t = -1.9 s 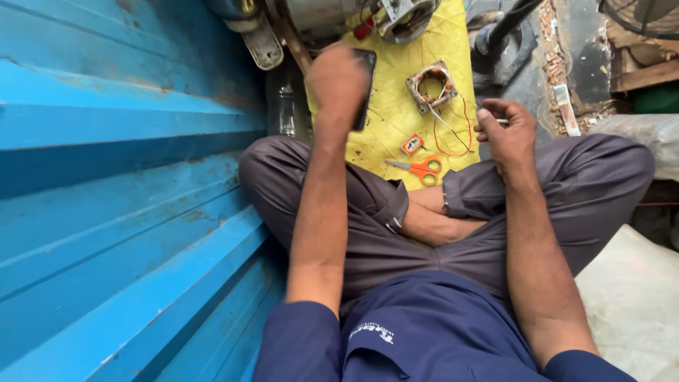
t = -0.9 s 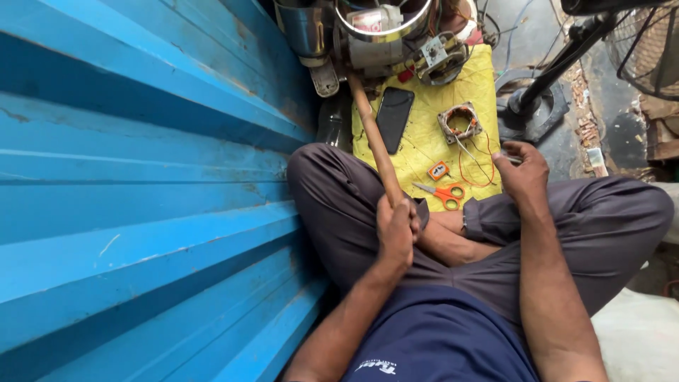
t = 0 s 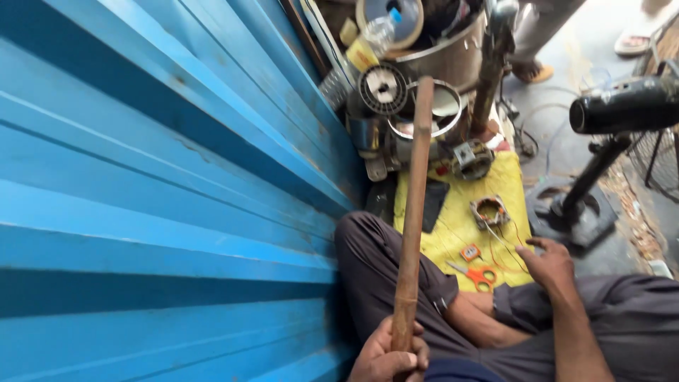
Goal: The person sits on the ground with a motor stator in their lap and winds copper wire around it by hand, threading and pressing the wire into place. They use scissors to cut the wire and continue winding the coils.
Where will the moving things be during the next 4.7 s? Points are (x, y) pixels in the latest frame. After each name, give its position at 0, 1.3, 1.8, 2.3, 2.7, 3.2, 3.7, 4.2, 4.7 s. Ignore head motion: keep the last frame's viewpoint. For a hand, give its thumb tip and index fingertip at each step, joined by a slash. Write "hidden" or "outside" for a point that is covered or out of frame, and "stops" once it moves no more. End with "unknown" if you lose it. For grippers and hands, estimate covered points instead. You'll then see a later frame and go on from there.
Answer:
wooden stick: (414, 218) hidden hidden hidden (354, 94) (348, 161) (351, 141) hidden hidden
right hand: (518, 246)/(531, 237) (509, 232)/(521, 226) (509, 233)/(522, 227) (508, 235)/(520, 227) (516, 254)/(529, 245) (521, 253)/(534, 244) (520, 258)/(532, 249) (523, 267)/(534, 258) (522, 262)/(535, 249)

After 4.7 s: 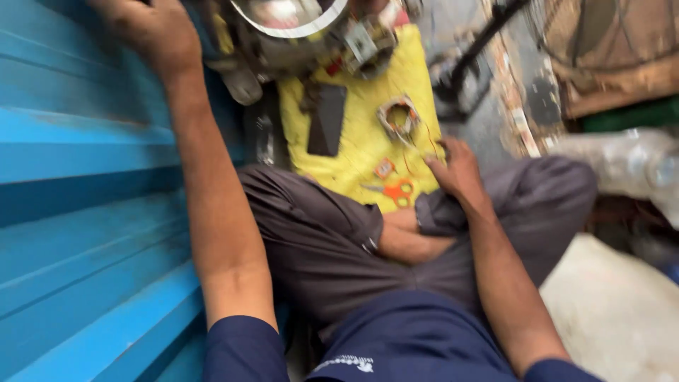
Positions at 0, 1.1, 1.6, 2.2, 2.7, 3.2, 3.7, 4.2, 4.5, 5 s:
motor stator with copper coils and lead wires: (399, 118) (399, 118) (387, 109) (378, 117) (386, 118) (395, 119) (376, 108) stops
thin white wire sleeve: hidden (436, 141) (434, 136) (438, 135) (410, 130) (414, 124) (409, 124) (404, 125) hidden hidden
left hand: outside (420, 136)/(421, 136) (421, 132)/(419, 135) (414, 135)/(423, 113) (401, 125)/(406, 121) (402, 127)/(400, 119) (404, 127)/(402, 124) stops
right hand: (428, 160)/(439, 142) (439, 143)/(440, 137) (441, 137)/(442, 132) (462, 137)/(465, 137) (415, 139)/(418, 131) (420, 127)/(420, 123) (409, 134)/(409, 125) stops

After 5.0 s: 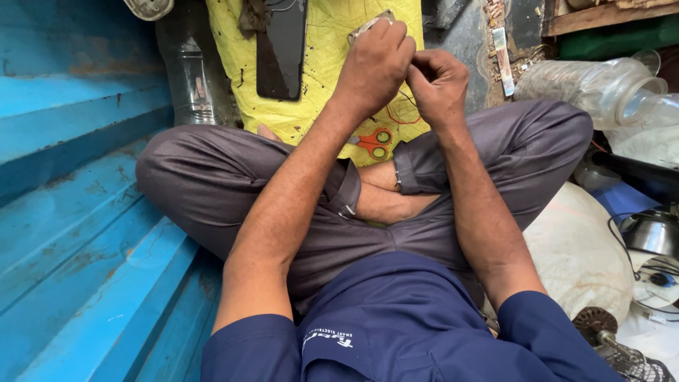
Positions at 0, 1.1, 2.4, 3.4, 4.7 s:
thin white wire sleeve: hidden hidden (425, 68) (413, 61) (408, 60)
right hand: (408, 64)/(409, 61) (413, 67)/(415, 60) (420, 71)/(425, 64) (415, 68)/(419, 60) (415, 66)/(419, 59)

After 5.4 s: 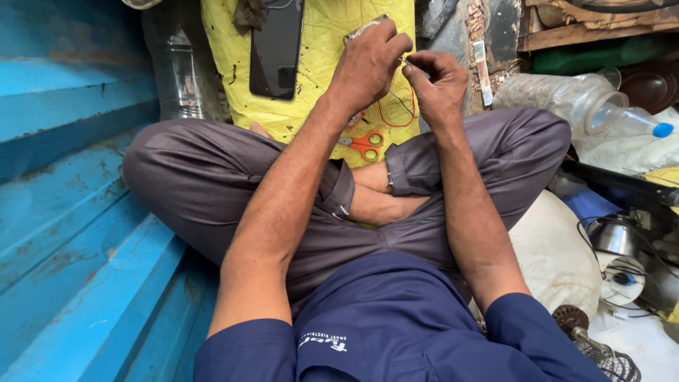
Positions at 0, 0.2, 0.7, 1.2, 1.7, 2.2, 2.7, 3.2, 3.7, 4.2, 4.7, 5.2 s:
motor stator with copper coils and lead wires: (366, 30) (365, 31) (363, 33) (365, 33) (389, 20) (393, 26) (388, 36) (401, 72) (411, 106) stops
thin white wire sleeve: (406, 62) (405, 62) (407, 57) (408, 53) (409, 48) (403, 44) (406, 47) (410, 50) (420, 56) (383, 29) hidden hidden
left hand: (397, 59)/(399, 50) (396, 58)/(395, 54) (396, 57)/(392, 57) (396, 57)/(394, 53) (397, 40)/(407, 19) (397, 43)/(403, 24) (390, 43)/(409, 15) (375, 36)/(385, 25) (403, 71)/(426, 32) outside (402, 43)/(405, 37) (449, 125)/(446, 107)
right hand: (408, 69)/(412, 58) (407, 69)/(411, 59) (405, 70)/(409, 64) (403, 67)/(407, 59) (415, 62)/(422, 50) (409, 48)/(412, 42) outside (442, 81)/(458, 55) (436, 85)/(440, 85) (434, 85)/(441, 75) (431, 96)/(439, 83) (458, 105)/(465, 90)

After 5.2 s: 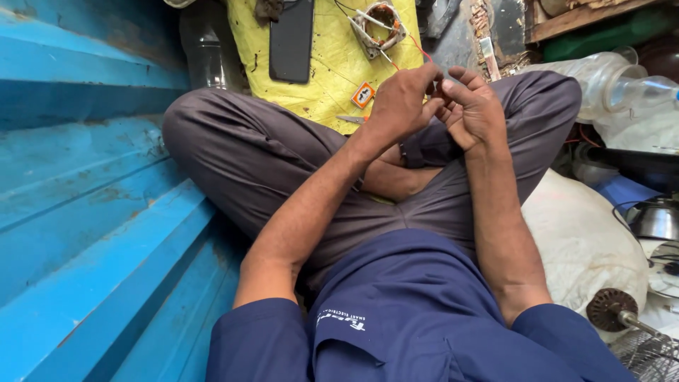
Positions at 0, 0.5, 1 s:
left hand: (441, 97)/(436, 80) (434, 72)/(428, 66) (429, 53)/(431, 46)
right hand: (449, 83)/(454, 70) (398, 128)/(398, 115) (399, 132)/(389, 118)

